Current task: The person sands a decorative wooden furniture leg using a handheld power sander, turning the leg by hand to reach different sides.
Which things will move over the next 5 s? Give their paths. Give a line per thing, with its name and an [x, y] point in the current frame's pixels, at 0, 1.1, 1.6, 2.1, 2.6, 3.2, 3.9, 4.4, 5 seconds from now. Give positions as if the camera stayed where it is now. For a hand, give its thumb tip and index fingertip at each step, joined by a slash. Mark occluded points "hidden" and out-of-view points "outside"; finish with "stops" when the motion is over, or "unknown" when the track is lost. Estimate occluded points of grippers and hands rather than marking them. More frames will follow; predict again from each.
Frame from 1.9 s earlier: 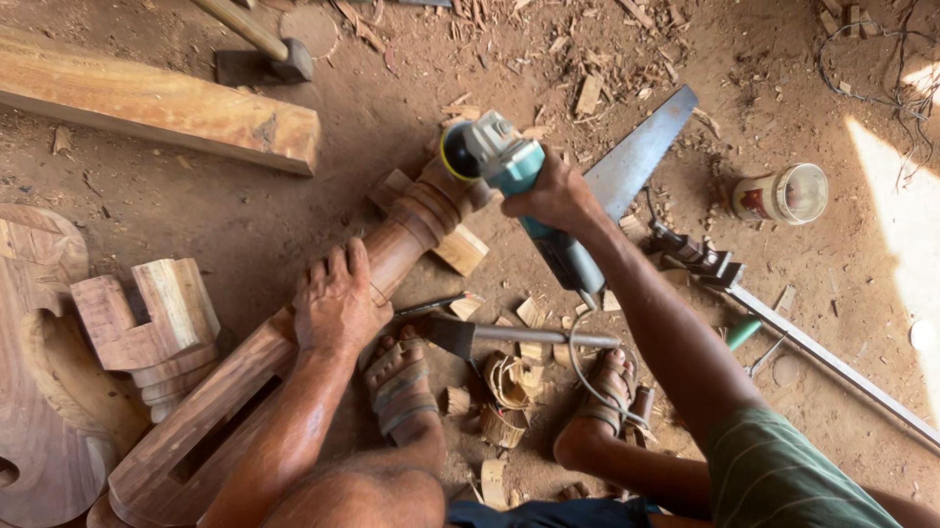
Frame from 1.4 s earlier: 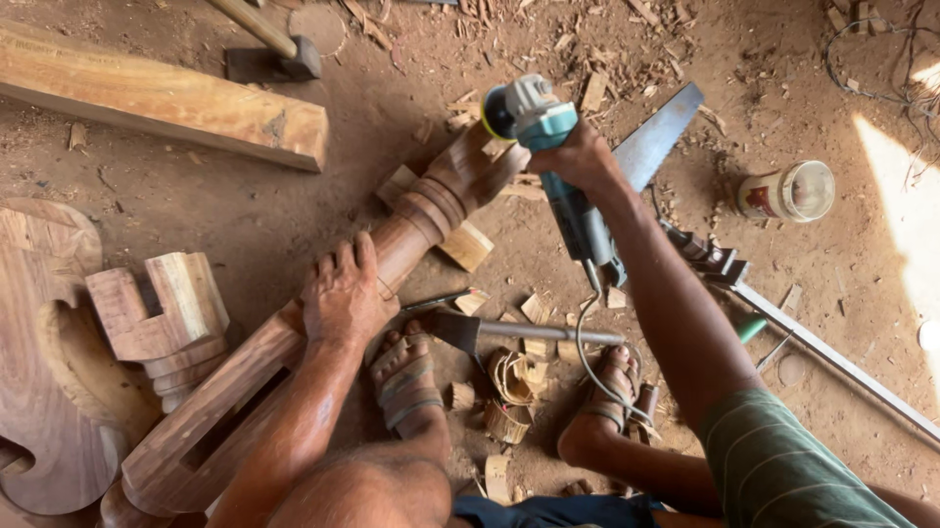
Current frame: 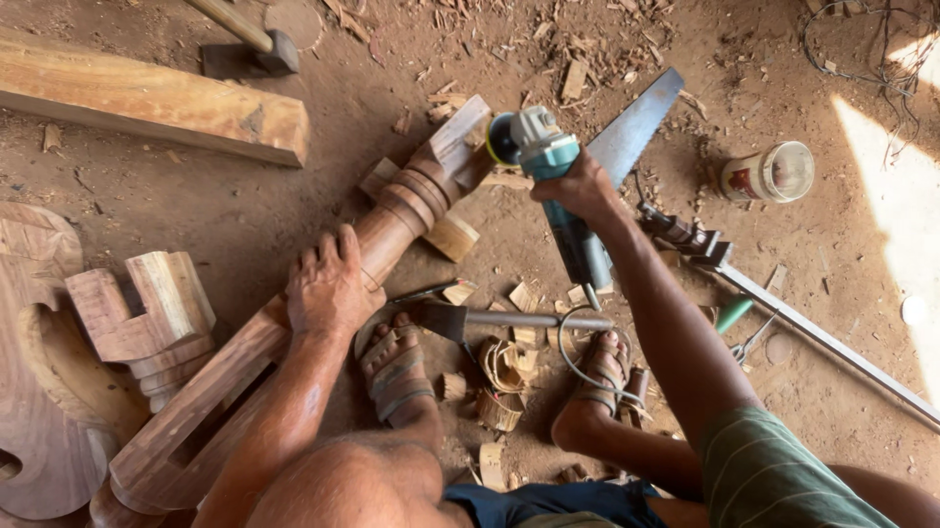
turned wooden furniture leg: [294, 315] [321, 317] [314, 333] [305, 315] [302, 317] stops
teal handheld power sander: [558, 188] [601, 182] [659, 221] [557, 234] [553, 232] [556, 198] [549, 168] [548, 170] [512, 210]
left hand: [374, 293]/[340, 224] [365, 278]/[320, 238] [383, 311]/[342, 238] [390, 293]/[350, 236] [389, 294]/[348, 235] stops
right hand: [533, 192]/[538, 156] [578, 187]/[587, 149] [638, 222]/[664, 183] [542, 250]/[563, 204] [544, 245]/[557, 193] [533, 214]/[551, 167] [525, 183]/[530, 142] [522, 179]/[525, 138] [499, 224]/[513, 174]

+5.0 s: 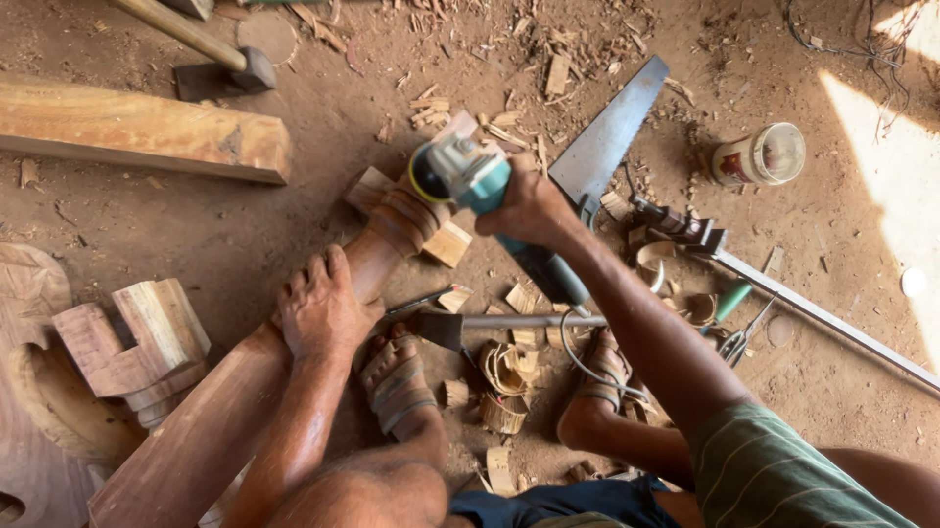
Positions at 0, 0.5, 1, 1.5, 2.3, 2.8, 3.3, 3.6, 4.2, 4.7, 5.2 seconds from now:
turned wooden furniture leg: [289, 331] [293, 342] [306, 338] [307, 346] [304, 343] [301, 345] [298, 347] [295, 348] [297, 345] [297, 343] [289, 343]
teal handheld power sander: [499, 210] [548, 215] [634, 200] [568, 217] [560, 206] [530, 192] [507, 200] [518, 176] [505, 207] [553, 210] [599, 210]
left hand: [374, 303]/[331, 248] [378, 292]/[327, 224] [376, 291]/[360, 247] [390, 309]/[349, 248] [384, 306]/[348, 250] [387, 305]/[345, 245] [388, 308]/[344, 246] [388, 309]/[344, 247] [388, 304]/[345, 245] [384, 304]/[344, 249] [380, 296]/[348, 222]
right hand: [487, 226]/[499, 174] [532, 231]/[547, 180] [609, 208]/[619, 169] [547, 234]/[566, 182] [542, 217]/[554, 174] [507, 210]/[519, 157] [494, 211]/[501, 156] [496, 190]/[498, 149] [493, 226]/[497, 164] [533, 227]/[533, 188] [577, 227]/[600, 171]

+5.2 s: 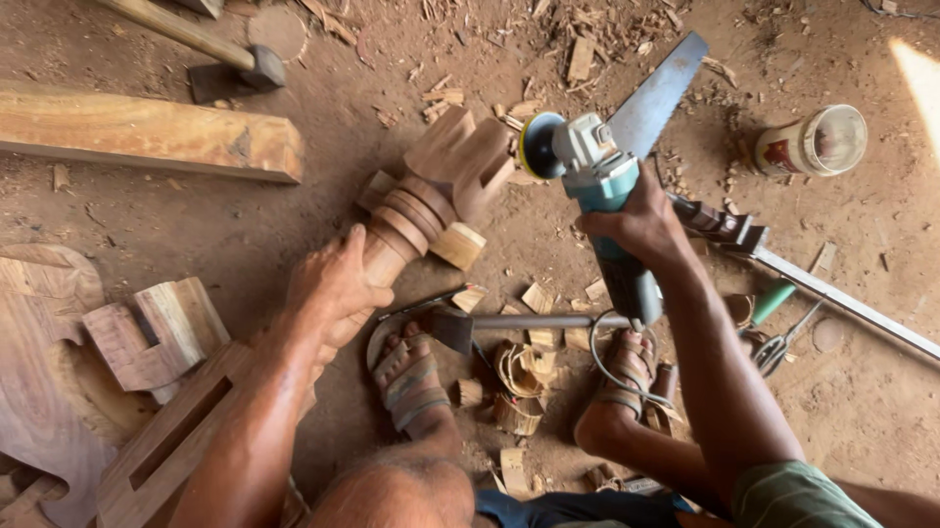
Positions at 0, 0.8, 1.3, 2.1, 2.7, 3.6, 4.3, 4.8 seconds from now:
turned wooden furniture leg: [294, 340] [298, 334] [295, 331] [308, 344] [270, 302] [271, 304] [293, 313] [257, 272]
teal handheld power sander: [607, 210] [577, 192] [538, 226] [662, 215] [573, 239] [549, 238] [656, 225] [599, 243]
left hand: [383, 295]/[352, 221] [390, 301]/[358, 225] [389, 300]/[356, 223] [397, 307]/[382, 242] [386, 273]/[362, 198] [386, 275]/[362, 201] [385, 286]/[386, 235] [376, 251]/[361, 184]
right hand: [582, 227]/[610, 167] [556, 210]/[573, 158] [530, 246]/[548, 187] [640, 218]/[661, 173] [553, 259]/[583, 200] [530, 253]/[554, 194] [635, 225]/[656, 182] [577, 248]/[600, 195]

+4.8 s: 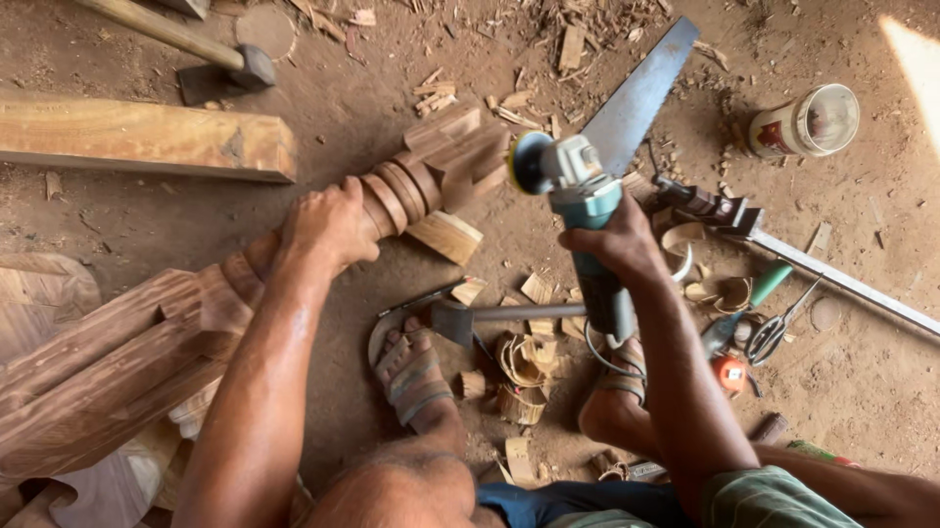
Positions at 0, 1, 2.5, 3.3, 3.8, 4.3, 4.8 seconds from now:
turned wooden furniture leg: [245, 273] [241, 277] [227, 225] [225, 223] [231, 224] [227, 217] [221, 205]
teal handheld power sander: [590, 232] [539, 221] [559, 240] [562, 220] [602, 221] [647, 237] [577, 241]
left hand: [366, 247]/[347, 179] [365, 252]/[342, 178] [363, 234]/[351, 153] [359, 229]/[350, 152] [359, 232]/[347, 157] [354, 225]/[349, 149] [351, 225]/[348, 158]
right hand: [568, 238]/[591, 182] [518, 234]/[541, 177] [535, 253]/[570, 196] [540, 231]/[574, 182] [573, 228]/[599, 181] [627, 235]/[655, 194] [559, 252]/[595, 201]

